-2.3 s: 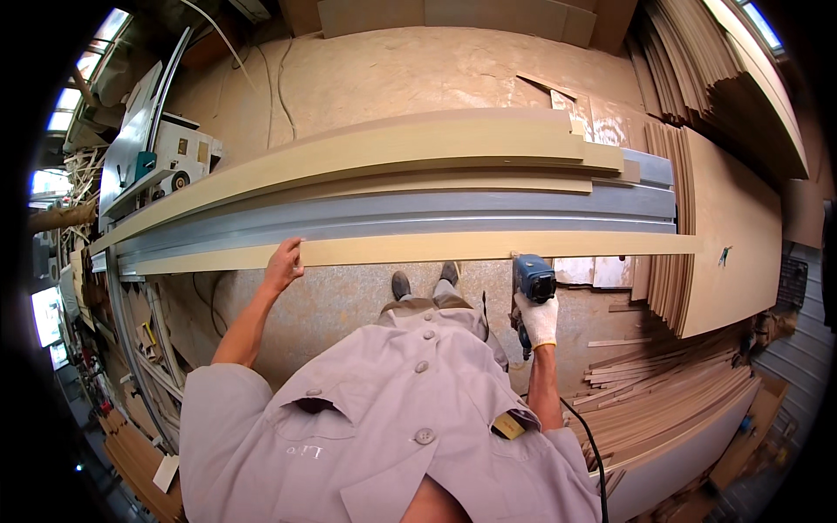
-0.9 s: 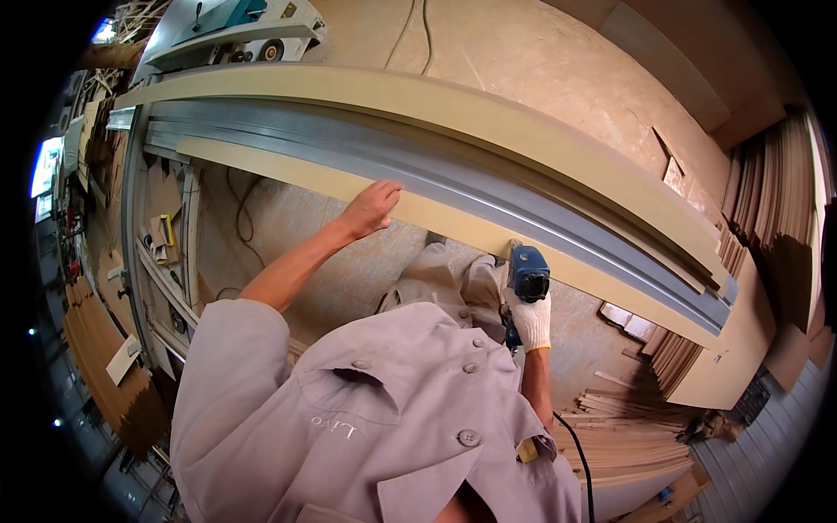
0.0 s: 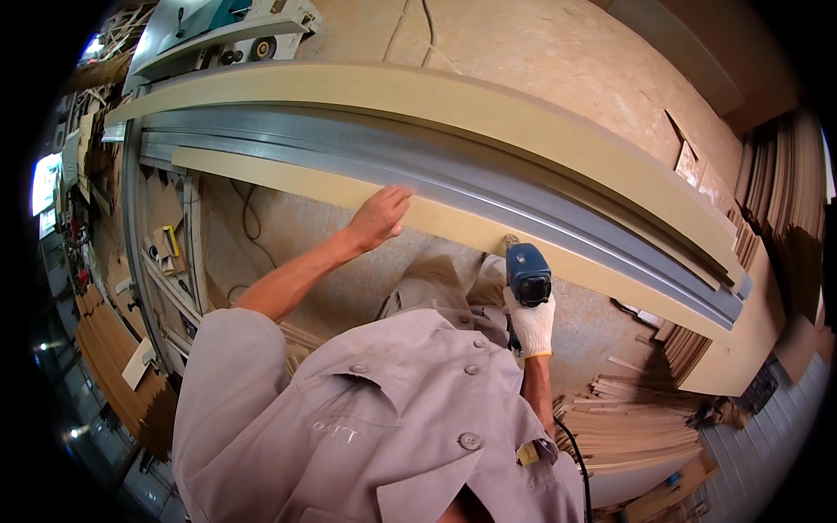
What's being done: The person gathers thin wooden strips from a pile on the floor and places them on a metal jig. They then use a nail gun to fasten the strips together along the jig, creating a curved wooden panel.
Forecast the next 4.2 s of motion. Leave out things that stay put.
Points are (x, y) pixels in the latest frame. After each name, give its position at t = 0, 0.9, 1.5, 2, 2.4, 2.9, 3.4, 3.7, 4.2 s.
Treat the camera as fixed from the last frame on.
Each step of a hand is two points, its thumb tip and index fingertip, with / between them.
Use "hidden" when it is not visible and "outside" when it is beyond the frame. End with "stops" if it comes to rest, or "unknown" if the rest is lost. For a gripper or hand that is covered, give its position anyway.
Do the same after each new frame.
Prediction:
blue pneumatic nail gun: (527, 276) (588, 297) (622, 311) (531, 282) (536, 286) (580, 304) (608, 319) (567, 301) (449, 257)
left hand: (396, 225)/(405, 206) (385, 217)/(390, 203) (383, 217)/(387, 203) (395, 216)/(395, 202) (393, 216)/(396, 201) (384, 212)/(386, 199) (381, 214)/(381, 203) (391, 216)/(394, 201) (274, 186)/(277, 166)
right hand: (510, 289)/(516, 288) (572, 307)/(572, 308) (607, 318)/(607, 320) (514, 296)/(517, 295) (520, 302)/(524, 296) (561, 318)/(562, 317) (591, 325)/(592, 322) (545, 311)/(546, 314) (425, 268)/(428, 268)

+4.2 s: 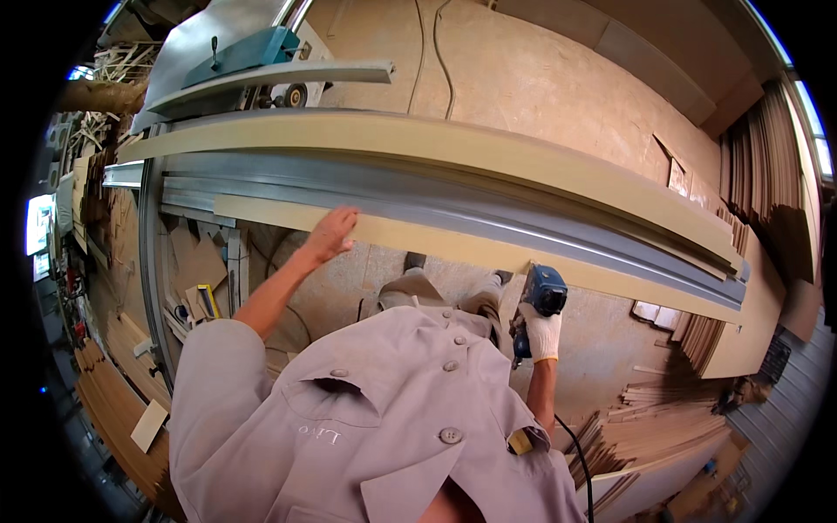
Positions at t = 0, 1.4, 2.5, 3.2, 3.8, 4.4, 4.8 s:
blue pneumatic nail gun: (544, 293) (551, 290) (491, 286) (546, 301) (574, 307) (484, 285) (374, 259)
left hand: (350, 241)/(356, 220) (335, 243)/(338, 226) (341, 240)/(344, 222) (338, 236)/(341, 221) (340, 237)/(344, 220) (346, 241)/(352, 220) (264, 229)/(267, 209)
right hand: (525, 306)/(526, 305) (539, 302)/(541, 301) (481, 303)/(485, 299) (532, 312)/(533, 313) (559, 315)/(558, 315) (469, 287)/(472, 286) (361, 276)/(367, 269)

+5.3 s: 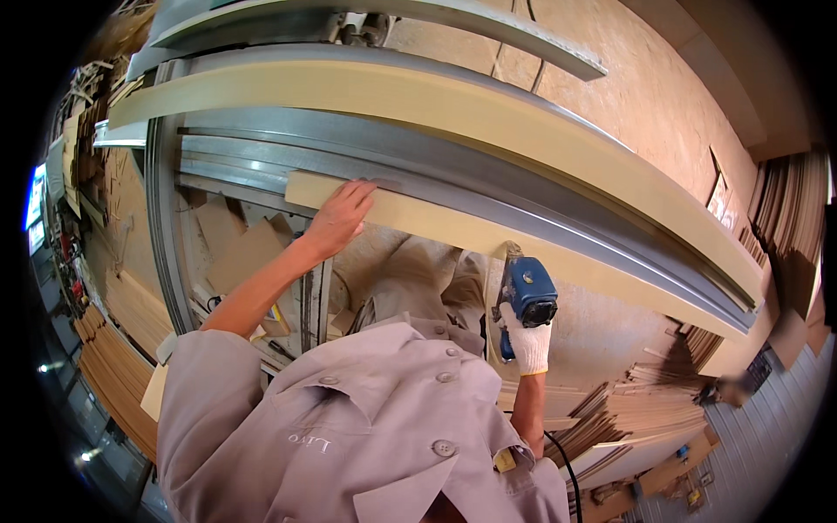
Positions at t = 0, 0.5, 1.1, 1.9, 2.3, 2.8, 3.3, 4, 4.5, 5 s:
blue pneumatic nail gun: (530, 293) (525, 289) (513, 272) (529, 272) (560, 280) (597, 294) (600, 298) (502, 274) (521, 282) (551, 294)
left hand: (362, 224)/(372, 199) (433, 244)/(436, 230) (436, 242)/(434, 229) (431, 237)/(427, 228) (421, 233)/(420, 221) (417, 227)/(415, 219) (416, 224)/(414, 216) (435, 230)/(429, 221) (432, 229)/(429, 218) (421, 226)/(417, 217)
right hand: (503, 308)/(516, 300) (504, 304)/(514, 301) (496, 290)/(503, 287) (515, 288)/(522, 281) (545, 295)/(547, 291) (582, 306)/(581, 306) (582, 306)/(581, 308) (484, 293)/(491, 290) (506, 296)/(511, 291) (535, 310)/(539, 304)

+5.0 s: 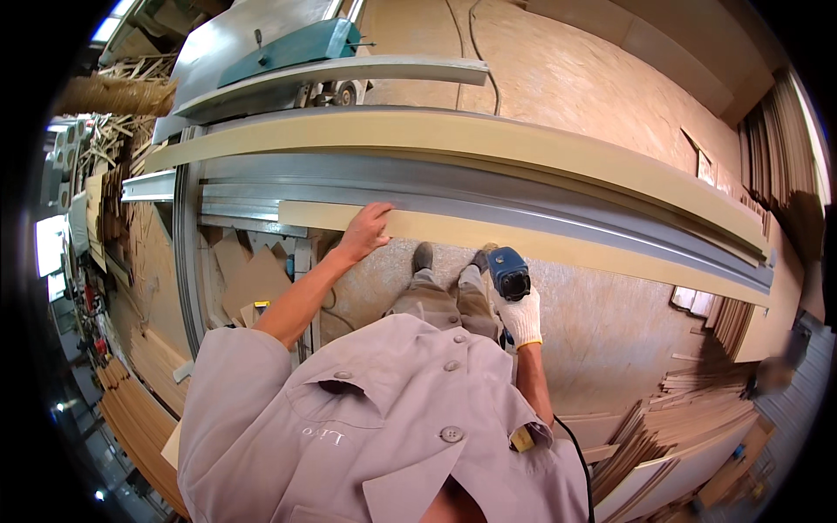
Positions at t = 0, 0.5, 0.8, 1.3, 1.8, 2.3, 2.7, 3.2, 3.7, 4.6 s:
blue pneumatic nail gun: (509, 276) (549, 286) (563, 287) (575, 289) (584, 287) (492, 270) (384, 247) (351, 232) (350, 230) (414, 241)
left hand: (385, 238)/(380, 229) (379, 237)/(376, 228) (379, 237)/(374, 228) (351, 235)/(348, 219) (296, 226)/(294, 213) stops
right hand: (496, 294)/(501, 289) (535, 296)/(538, 296) (548, 300)/(553, 299) (561, 290)/(563, 288) (563, 287)/(562, 289) (471, 282)/(474, 276) (365, 266)/(380, 261) (336, 251)/(348, 247) (337, 247)/(349, 242) (397, 252)/(407, 252)

